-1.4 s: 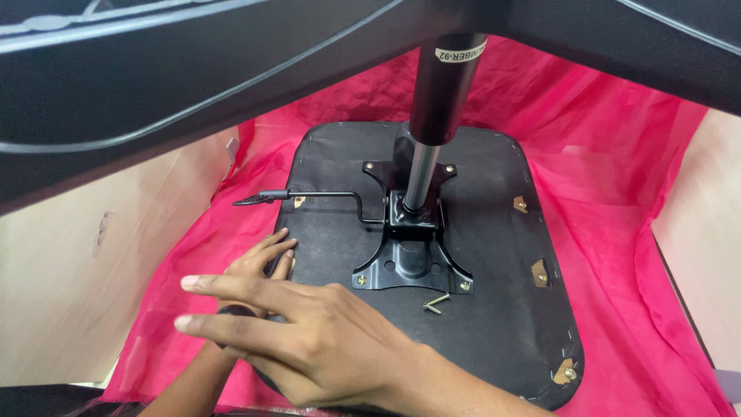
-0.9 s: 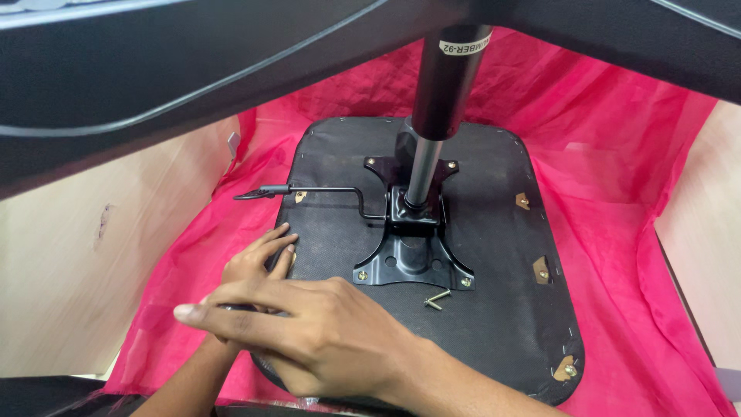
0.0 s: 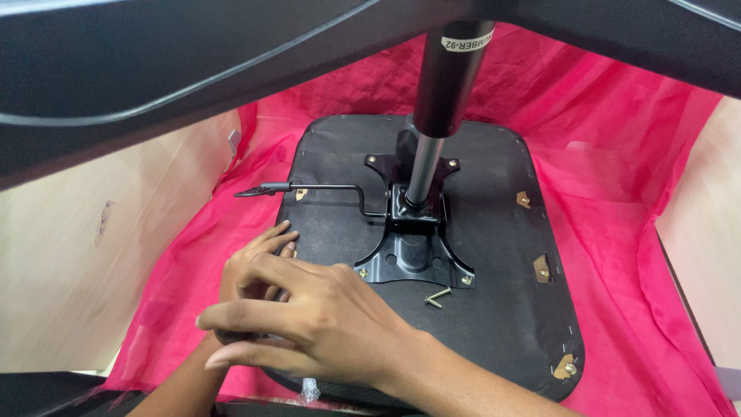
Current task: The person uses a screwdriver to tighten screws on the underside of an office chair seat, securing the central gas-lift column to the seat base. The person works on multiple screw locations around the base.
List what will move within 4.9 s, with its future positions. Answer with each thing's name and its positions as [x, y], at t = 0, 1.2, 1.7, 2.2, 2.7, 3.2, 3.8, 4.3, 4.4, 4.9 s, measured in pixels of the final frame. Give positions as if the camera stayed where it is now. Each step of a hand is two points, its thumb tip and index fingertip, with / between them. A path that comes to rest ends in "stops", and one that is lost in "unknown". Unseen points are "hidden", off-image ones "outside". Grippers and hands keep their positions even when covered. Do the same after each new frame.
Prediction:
black-handled screwdriver: [232, 336] [230, 330] [229, 321] [230, 330] [218, 333] [234, 310] [220, 317] [230, 321] [224, 324] [210, 328]
right hand: [227, 368]/[207, 324] [257, 338]/[209, 309] [234, 341]/[194, 283] [230, 348]/[192, 310] [227, 348]/[197, 320] [234, 331]/[217, 287] [220, 347]/[205, 299] [226, 343]/[211, 299] [247, 342]/[199, 299] [211, 353]/[194, 312]

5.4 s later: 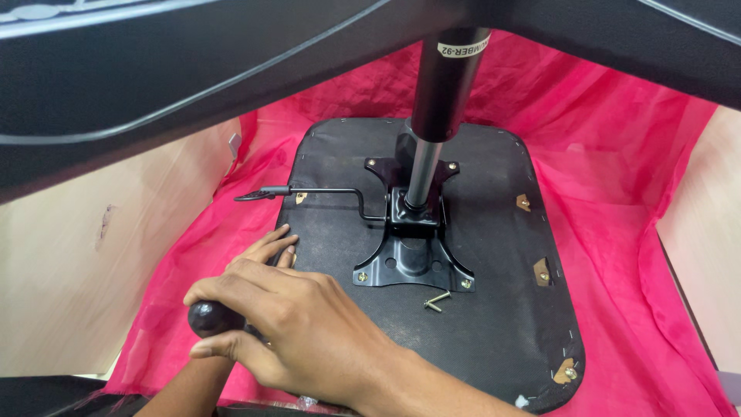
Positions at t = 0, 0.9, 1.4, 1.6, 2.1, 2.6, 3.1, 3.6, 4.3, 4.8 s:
black-handled screwdriver: [215, 320] [378, 235] [469, 226] [472, 233] [472, 227] [431, 206] [362, 193] [309, 209] [403, 189] [415, 183]
brass-coloured screw: [433, 307] [433, 307] [433, 307] [433, 304] [344, 278] [274, 257] [275, 258] [279, 257] hidden hidden
brass-coloured screw: [439, 298] [439, 298] [439, 298] [439, 298] [439, 298] [439, 298] [439, 298] [439, 298] [439, 298] [417, 279]
left hand: [293, 248]/[293, 238] [312, 258]/[310, 246] [425, 302]/[411, 278] [439, 302]/[428, 284] [400, 282]/[386, 273] [287, 258]/[271, 248] [286, 257]/[276, 250] [290, 259]/[278, 251] [383, 313]/[387, 294] [428, 283]/[410, 275]
right hand: [203, 355]/[206, 303] [376, 214]/[379, 180] [482, 181]/[488, 162] [483, 193]/[488, 172] [487, 183]/[495, 162] [451, 158]/[458, 135] [371, 172]/[381, 140] [313, 194]/[320, 160] [418, 127]/[413, 106] [439, 120]/[435, 105]

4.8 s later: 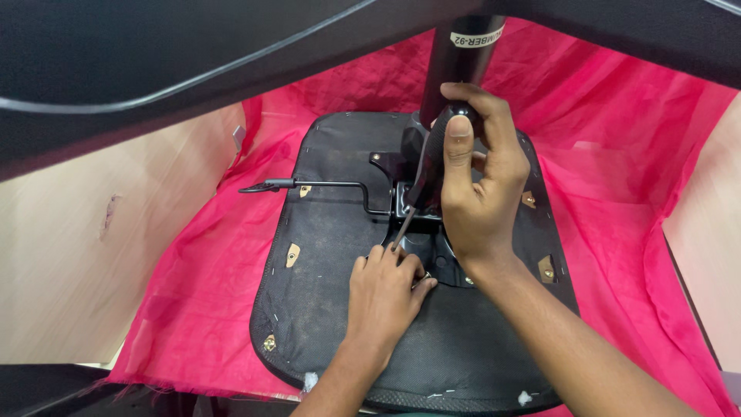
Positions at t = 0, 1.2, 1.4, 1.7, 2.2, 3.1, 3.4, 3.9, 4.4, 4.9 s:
black-handled screwdriver: [427, 180] [336, 203] [330, 202] [316, 203] [307, 202] [277, 206] [271, 212] [272, 209] [275, 212] [269, 207]
brass-coloured screw: [427, 276] [285, 244] [284, 246] [286, 250] stops
left hand: [434, 282]/[417, 273] [289, 250]/[278, 234] [290, 251]/[284, 242] [289, 255]/[286, 244] [290, 255]/[283, 243] [295, 255]/[285, 248] stops
right hand: [453, 117]/[449, 101] [339, 185]/[358, 154] [332, 185]/[349, 152] [315, 187]/[328, 151] [302, 185]/[313, 153] [258, 192]/[247, 153] [255, 206]/[229, 164] [252, 196]/[232, 157] [249, 200]/[241, 164] [254, 185]/[225, 139]

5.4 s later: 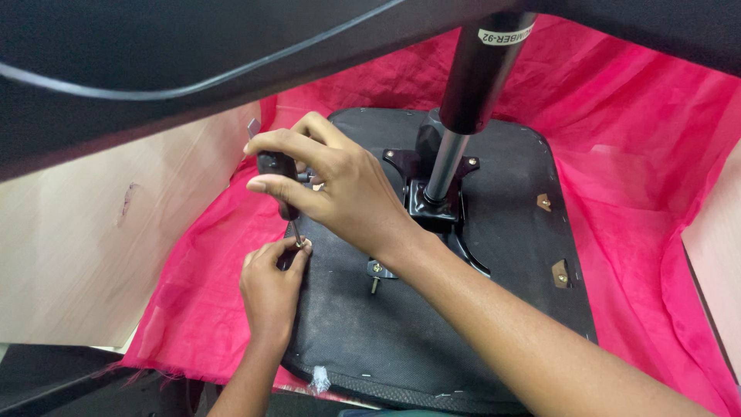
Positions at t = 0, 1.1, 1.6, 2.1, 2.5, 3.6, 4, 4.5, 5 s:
left hand: [308, 248]/[298, 243] [307, 249]/[297, 238] [307, 250]/[296, 241] [307, 248]/[298, 240] [307, 249]/[296, 237] [323, 254]/[295, 233] stops
right hand: [262, 191]/[258, 154] [261, 190]/[253, 157] [270, 183]/[244, 142] [268, 192]/[261, 163] [266, 189]/[260, 157] [275, 176]/[253, 141] [278, 178]/[250, 132] [273, 190]/[266, 151] [280, 171]/[263, 135]

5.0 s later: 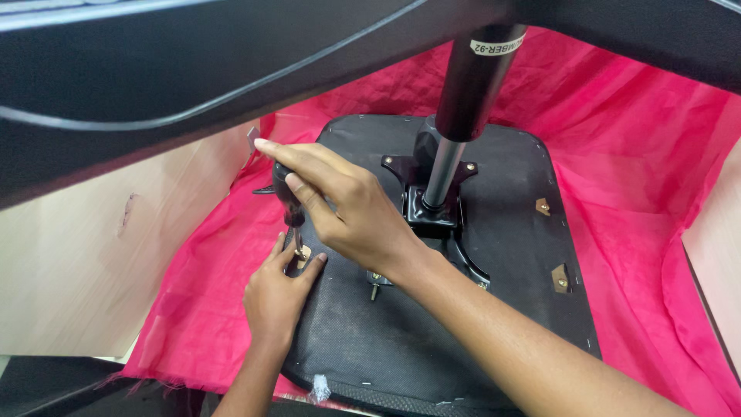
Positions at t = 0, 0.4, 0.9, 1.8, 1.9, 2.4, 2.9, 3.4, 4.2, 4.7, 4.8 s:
black-handled screwdriver: [291, 206] [294, 207] [293, 220] [287, 212] [289, 220] [292, 223] [286, 216] [293, 222] [293, 225] [291, 215] [292, 214]
right hand: [279, 178]/[261, 143] [284, 181]/[264, 143] [265, 206]/[258, 170] [280, 184]/[254, 147] [271, 202]/[252, 161] [271, 214]/[258, 176] [277, 193]/[250, 153] [279, 210]/[261, 172] [275, 216]/[263, 179] [286, 199]/[257, 152] [285, 201]/[259, 147]

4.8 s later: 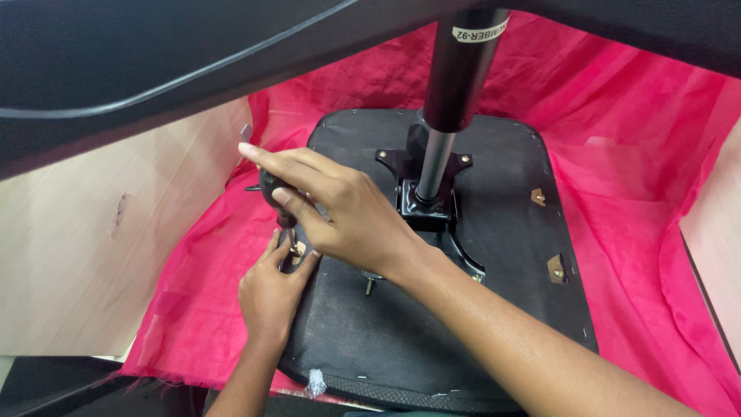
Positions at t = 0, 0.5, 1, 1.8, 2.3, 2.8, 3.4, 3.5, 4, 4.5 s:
right hand: [274, 199]/[245, 145] [263, 208]/[251, 177] [271, 194]/[244, 150] [270, 189]/[243, 144] [274, 194]/[247, 147] [263, 209]/[251, 171] [266, 203]/[238, 159] [260, 214]/[249, 179] [257, 206]/[229, 157] [272, 200]/[241, 154]

